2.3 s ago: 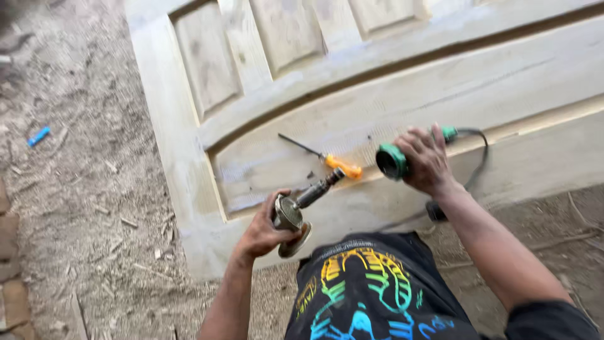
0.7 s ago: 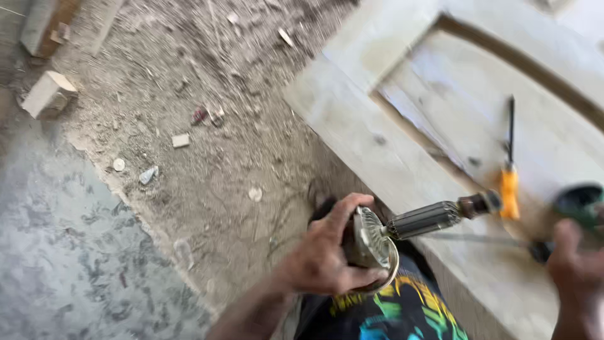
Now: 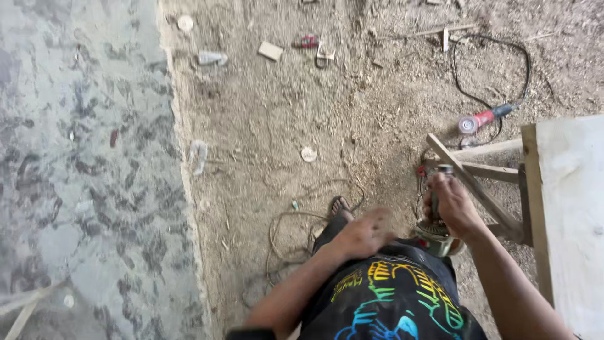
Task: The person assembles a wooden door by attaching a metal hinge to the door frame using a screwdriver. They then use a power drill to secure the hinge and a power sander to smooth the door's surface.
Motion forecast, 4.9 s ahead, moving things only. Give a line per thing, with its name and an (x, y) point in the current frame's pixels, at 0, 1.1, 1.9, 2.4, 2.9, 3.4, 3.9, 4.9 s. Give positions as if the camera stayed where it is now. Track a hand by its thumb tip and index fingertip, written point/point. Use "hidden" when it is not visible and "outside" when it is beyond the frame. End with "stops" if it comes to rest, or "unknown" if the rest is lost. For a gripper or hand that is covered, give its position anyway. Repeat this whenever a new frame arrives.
metal grinder head with armature: (440, 219) (504, 109) (556, 22) (568, 13) outside (514, 25) (395, 126) (519, 261)
red sandpaper scrap with round hole: hidden hidden outside outside outside outside (439, 131) (515, 226)
left hand: (393, 238)/(387, 206) (354, 36)/(348, 43) outside outside outside (581, 3)/outside (505, 115)/(504, 113) (532, 170)/(530, 169)
right hand: (441, 176)/(429, 189) (518, 54)/(501, 80) (589, 3)/(564, 24) (582, 0)/(564, 27) outside (555, 11)/(536, 30) (419, 129)/(414, 128) (546, 247)/(542, 258)

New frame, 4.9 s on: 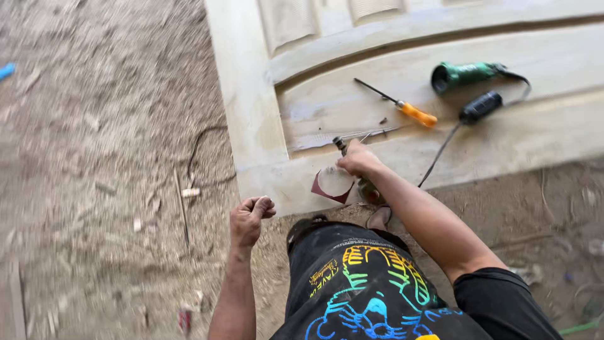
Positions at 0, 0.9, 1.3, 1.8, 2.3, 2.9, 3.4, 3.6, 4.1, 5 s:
metal grinder head with armature: (361, 175) (412, 161) (414, 157) (419, 151) (415, 153) (415, 165) (408, 160) (405, 155) (404, 151) (406, 150)
red sandpaper scrap with round hole: (331, 185) (364, 165) stops
small folded sandpaper strip: (267, 203) (391, 142) (394, 141) (395, 145) (394, 147) (397, 153) (394, 145) (391, 142) (388, 138) (386, 143)
left hand: (269, 202)/(270, 201) (395, 142)/(391, 139) (395, 138)/(392, 140) (395, 143)/(393, 142) (397, 141)/(393, 141) (395, 140)/(392, 141) (392, 138)/(390, 138) (392, 139)/(389, 137) (392, 138)/(390, 136) (389, 143)/(382, 139)
right hand: (339, 163)/(351, 161) (399, 165)/(408, 162) (404, 158)/(407, 146) (411, 151)/(412, 152) (408, 151)/(411, 150) (404, 156)/(405, 156) (399, 152)/(400, 152) (399, 148)/(399, 149) (400, 145)/(399, 148) (400, 150)/(403, 145)

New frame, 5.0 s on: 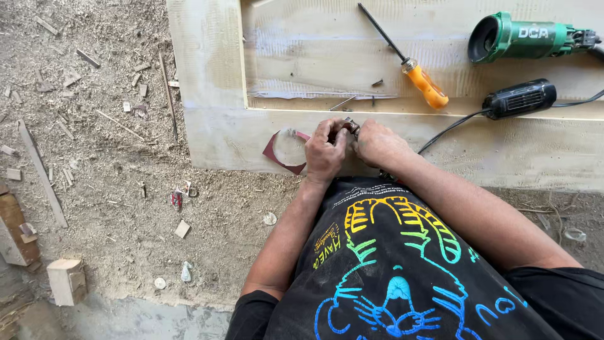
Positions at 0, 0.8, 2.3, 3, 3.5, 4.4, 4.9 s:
metal grinder head with armature: (366, 146) hidden (401, 152) (444, 206) (424, 208) (420, 215) (423, 209)
small folded sandpaper strip: (340, 129) hidden (355, 115) (380, 156) (401, 156) (396, 165) (397, 158)
left hand: (345, 132)/(339, 122) (351, 125)/(354, 125) (357, 129)/(351, 126) (383, 158)/(380, 151) (398, 163)/(400, 158) (388, 172)/(400, 161) (391, 169)/(401, 160)
right hand: (353, 146)/(370, 136) (359, 137)/(366, 134) (384, 138)/(389, 130) (419, 170)/(413, 183) (403, 170)/(405, 185) (400, 176)/(395, 186) (398, 190)/(402, 193)

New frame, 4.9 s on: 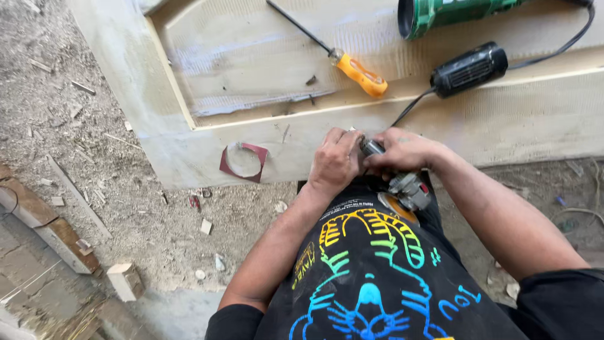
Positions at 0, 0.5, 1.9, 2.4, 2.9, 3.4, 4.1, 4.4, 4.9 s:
metal grinder head with armature: (397, 179) (396, 181) (396, 180) (395, 180) (400, 167) (401, 173) (404, 174) (408, 169) (395, 166)
small folded sandpaper strip: (355, 135) (346, 148) (346, 140) (340, 154) (353, 128) (343, 145) (367, 140) (342, 142) (342, 124)
left hand: (352, 148)/(358, 136) (348, 152)/(356, 140) (345, 152)/(351, 142) (342, 155)/(350, 142) (344, 152)/(353, 138) (344, 151)/(352, 143) (360, 146)/(359, 136) (347, 145)/(348, 144) (335, 148)/(341, 134)
right hand: (367, 166)/(375, 167) (368, 165)/(375, 167) (366, 159)/(371, 160) (367, 151)/(371, 158) (368, 148)/(372, 157) (369, 149)/(372, 155) (369, 152)/(379, 153) (370, 151)/(381, 145) (359, 149)/(373, 149)

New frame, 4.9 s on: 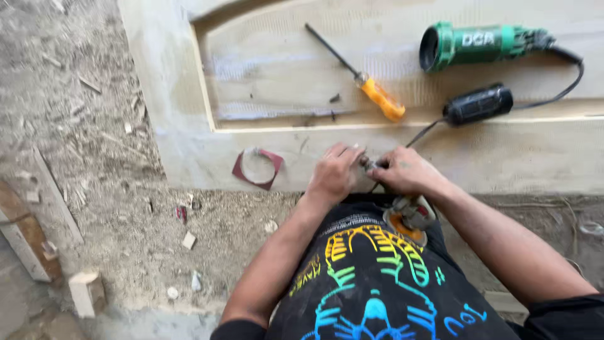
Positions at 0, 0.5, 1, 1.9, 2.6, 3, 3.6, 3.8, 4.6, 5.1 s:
metal grinder head with armature: (401, 199) (398, 182) (367, 184) (373, 182) (386, 175) (376, 165) (377, 183) (376, 178) (376, 187) (377, 186)
small folded sandpaper strip: (361, 151) (324, 153) (331, 188) (373, 173) (359, 174) (347, 128) (343, 134) (366, 124) (360, 136) (359, 135)
left hand: (350, 172)/(358, 161) (323, 156)/(322, 144) (324, 190)/(324, 180) (346, 189)/(355, 188) (348, 178)/(350, 173) (342, 133)/(344, 127) (346, 140)/(349, 136) (350, 141)/(356, 136) (353, 147)/(360, 140) (347, 150)/(360, 137)
right hand: (371, 178)/(382, 181) (378, 149)/(378, 163) (359, 173)/(360, 150) (369, 169)/(369, 153) (366, 166)/(375, 152) (354, 141)/(362, 148) (362, 160)/(369, 171) (362, 161)/(366, 169) (364, 165)/(371, 167) (361, 162)/(369, 159)

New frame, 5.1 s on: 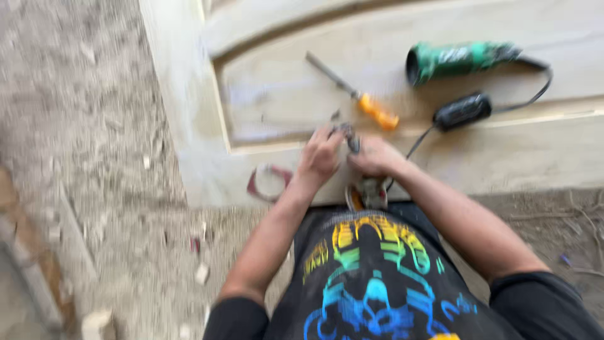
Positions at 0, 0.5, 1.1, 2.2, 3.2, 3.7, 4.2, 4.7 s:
metal grinder head with armature: (363, 175) (362, 171) (359, 174) (359, 173) (356, 164) (357, 180) (358, 172) (357, 167)
small folded sandpaper strip: (340, 128) (329, 130) (328, 131) (338, 123) (334, 113) (322, 137) (336, 126) (330, 123)
right hand: (346, 155)/(353, 153) (344, 158)/(354, 151) (345, 157)/(349, 156) (345, 162)/(351, 164) (346, 162)/(349, 163) (347, 160)/(349, 158) (339, 164)/(345, 161) (343, 165)/(346, 167)

